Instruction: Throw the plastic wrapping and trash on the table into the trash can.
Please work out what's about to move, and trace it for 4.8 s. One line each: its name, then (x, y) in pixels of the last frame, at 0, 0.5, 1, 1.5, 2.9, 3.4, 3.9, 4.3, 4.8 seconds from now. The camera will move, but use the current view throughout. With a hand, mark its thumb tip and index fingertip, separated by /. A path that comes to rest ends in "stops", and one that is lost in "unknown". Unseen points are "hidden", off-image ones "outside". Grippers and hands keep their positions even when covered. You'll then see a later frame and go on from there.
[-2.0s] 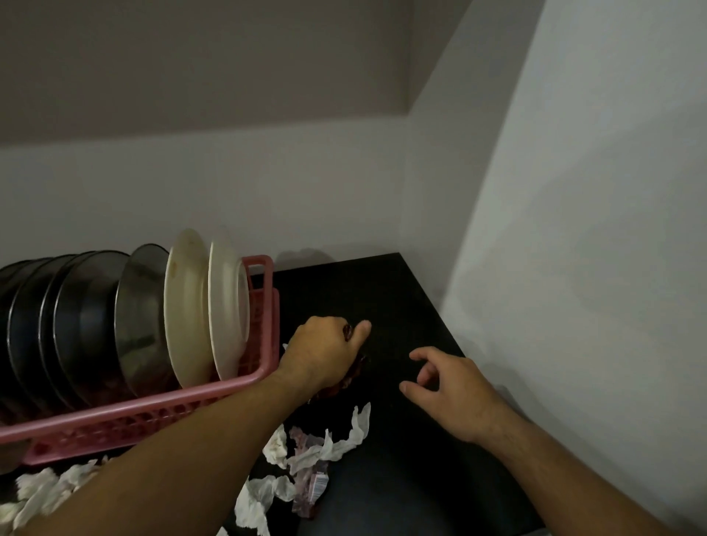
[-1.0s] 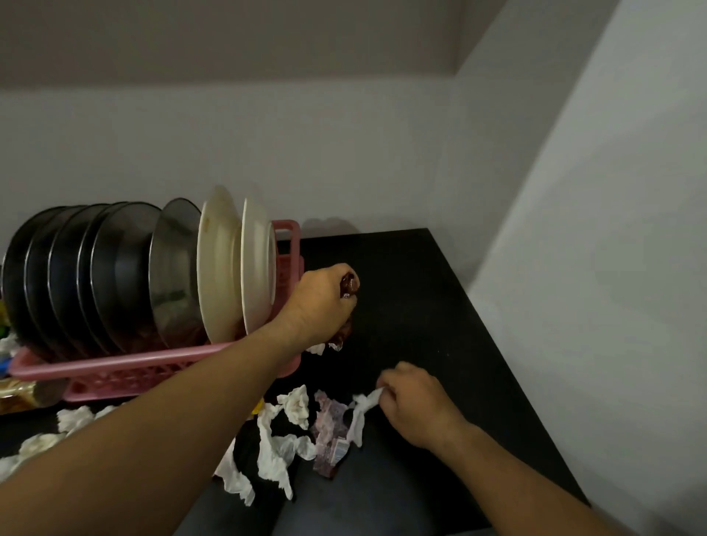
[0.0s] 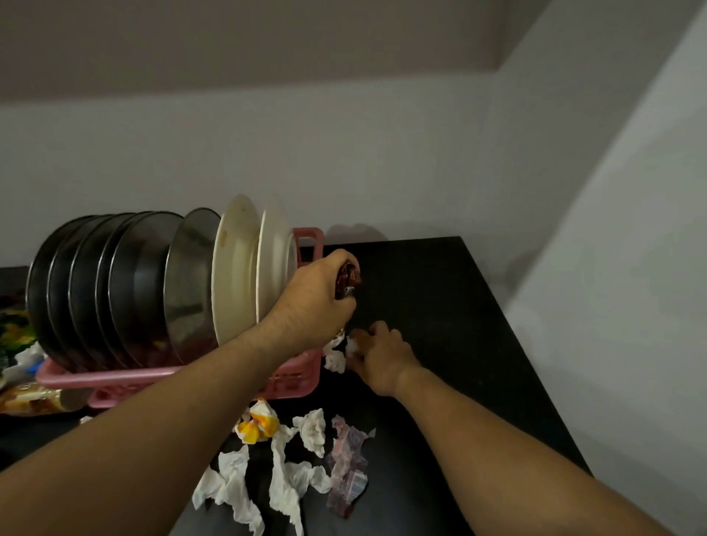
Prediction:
dark red plastic wrapper: (346, 282) (356, 318) (216, 430) outside outside outside outside outside outside
left hand: (352, 297)/(360, 264) (365, 328)/(379, 302) (309, 451)/(301, 369) outside outside outside outside outside outside
right hand: (347, 358)/(352, 334) (397, 361)/(385, 373) (367, 424)/(357, 458) outside outside outside outside outside outside

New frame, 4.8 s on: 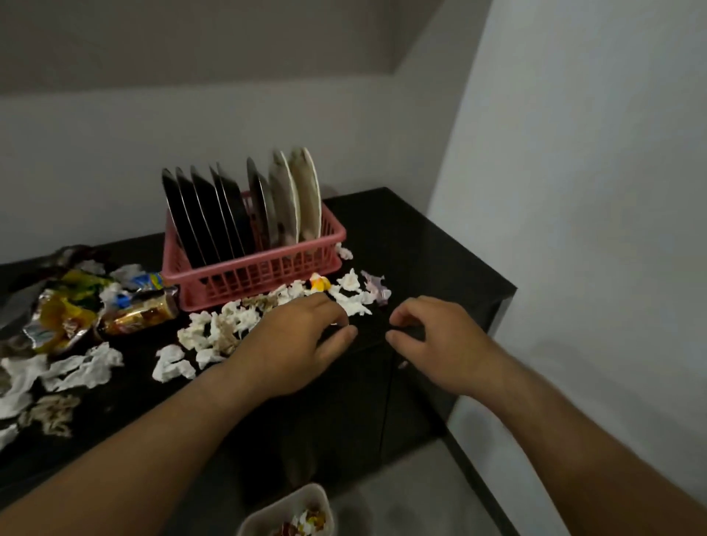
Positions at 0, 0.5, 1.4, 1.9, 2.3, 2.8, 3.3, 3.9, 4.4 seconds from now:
small white tissue wad: (344, 252) (344, 252) (343, 252) (406, 241) (423, 244) hidden hidden hidden hidden
pinkish clear plastic wrapper: (376, 287) (376, 287) (376, 287) (384, 283) (384, 232) hidden hidden hidden hidden
curled white tissue piece: (367, 286) (367, 286) (367, 286) (367, 286) (367, 286) (365, 285) (391, 274) (401, 227) (384, 263)
left hand: (356, 329)/(349, 328) (348, 261)/(347, 263) (364, 263)/(360, 266) (391, 287)/(388, 274) (382, 220)/(384, 222) (359, 234)/(345, 254) (367, 276)/(351, 267) (363, 237)/(354, 250) (331, 231)/(310, 268)
right hand: (384, 334)/(384, 320) (390, 281)/(386, 269) (348, 252)/(341, 252) (405, 246)/(403, 243) (420, 247)/(414, 247) (361, 287)/(363, 278) (396, 268)/(391, 266) (396, 230)/(396, 249) (387, 266)/(381, 270)

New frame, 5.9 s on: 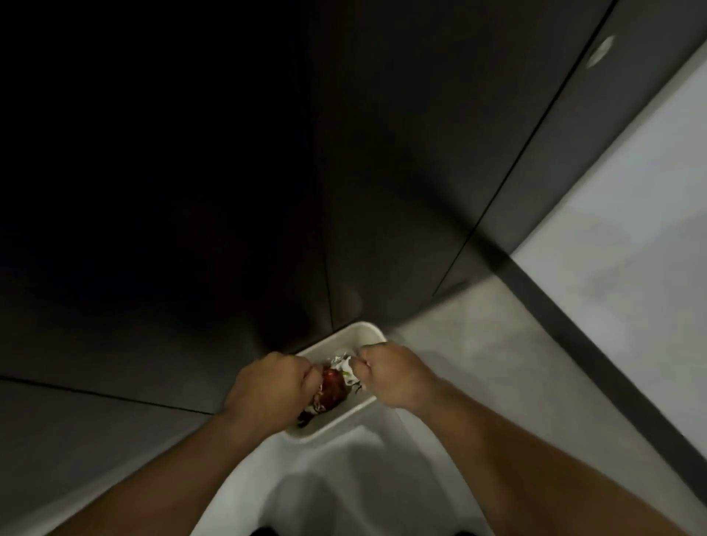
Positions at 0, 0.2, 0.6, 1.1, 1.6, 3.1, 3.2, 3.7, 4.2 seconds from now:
left hand: (320, 364)/(303, 394) (319, 376)/(306, 399) (348, 374)/(336, 360) (424, 304)/(402, 315) unknown
right hand: (353, 360)/(362, 375) (339, 378)/(341, 374) (364, 352)/(357, 346) (464, 228)/(447, 230) unknown

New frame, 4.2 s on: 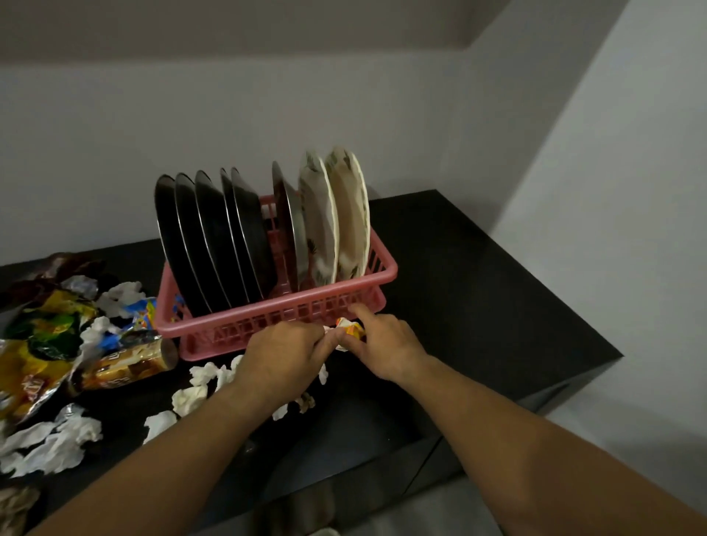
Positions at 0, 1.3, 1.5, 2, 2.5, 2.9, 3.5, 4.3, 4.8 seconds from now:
yellow and white wrapper: (349, 330) (383, 354) (400, 384) outside outside outside outside outside hidden
left hand: (343, 330)/(318, 357) (268, 378)/(291, 348) (280, 379)/(305, 378) outside/(336, 520) outside outside outside outside (247, 457)/(254, 451)
right hand: (336, 333)/(347, 315) (377, 355)/(364, 336) (404, 372)/(383, 368) outside outside outside outside outside (320, 452)/(323, 425)

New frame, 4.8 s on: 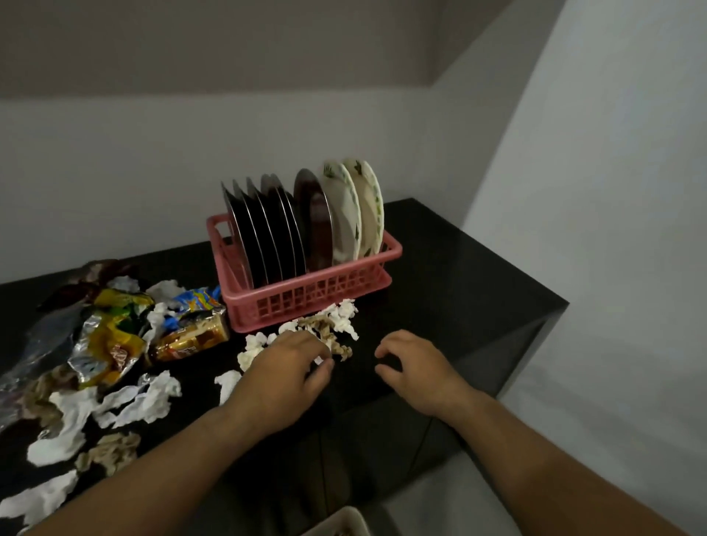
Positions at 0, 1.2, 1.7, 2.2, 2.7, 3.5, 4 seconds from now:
ragged white tissue: (342, 316) (375, 323) (385, 315) (392, 307) (394, 296) (427, 302) (427, 280)
twisted brown paper strip: (328, 335) (337, 347) (344, 316) (352, 283) (348, 252) hidden hidden
pointed white tissue piece: hidden hidden hidden (347, 306) (347, 313) (379, 323) (379, 302)
left hand: (333, 359)/(334, 359) (354, 347)/(341, 306) (328, 337)/(325, 329) (355, 267)/(351, 277) (378, 264)/(354, 256) (365, 335)/(362, 328) (381, 280)/(375, 297)
right hand: (373, 366)/(370, 352) (379, 336)/(378, 327) (390, 320)/(388, 316) (403, 303)/(382, 300) (382, 285)/(386, 298) (410, 299)/(407, 298) (410, 276)/(409, 280)

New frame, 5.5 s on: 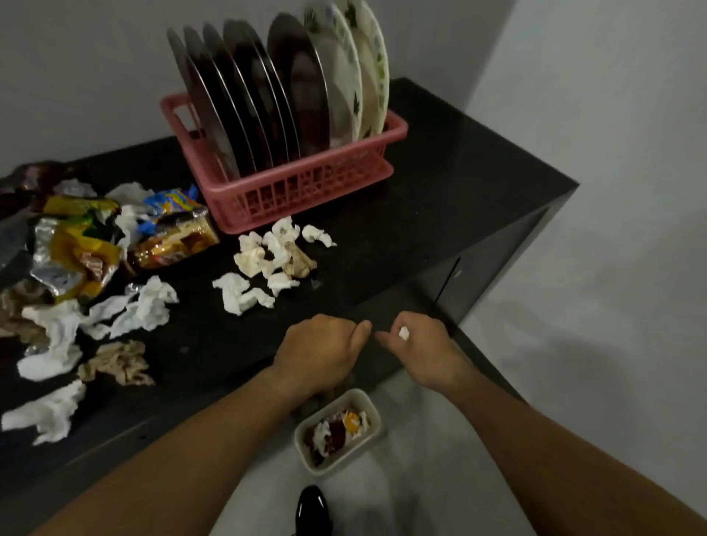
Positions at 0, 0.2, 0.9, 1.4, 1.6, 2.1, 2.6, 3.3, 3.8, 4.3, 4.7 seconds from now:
small twisted white tissue: (318, 235) (318, 235) (318, 235) (318, 235) (318, 235) (318, 235) (312, 232) (373, 234) hidden hidden hidden
white tissue clump: (284, 231) (284, 231) (284, 231) (284, 231) (284, 231) (284, 231) (284, 231) (290, 210) (295, 191) (268, 207) hidden
crumpled brown paper: (297, 262) (297, 262) (297, 262) (297, 262) (297, 262) (297, 262) (297, 262) (297, 262) (302, 257) (332, 244) (371, 220)
left hand: (372, 318)/(350, 352) (360, 379)/(343, 412) (328, 442)/(326, 446) (348, 418)/(347, 421) (358, 401)/(347, 418) (354, 302)/(348, 317) (271, 221)/(272, 222) (296, 234)/(285, 223) (299, 192)/(301, 206) (286, 212)/(271, 213) (324, 206)/(310, 243)
right hand: (376, 332)/(389, 341) (387, 374)/(402, 403) (346, 437)/(348, 423) (359, 409)/(357, 401) (373, 389)/(370, 388) (392, 296)/(387, 300) (315, 228)/(317, 218) (357, 222)/(350, 234) (277, 271)/(297, 242) (329, 221)/(327, 225) (336, 224)/(351, 226)

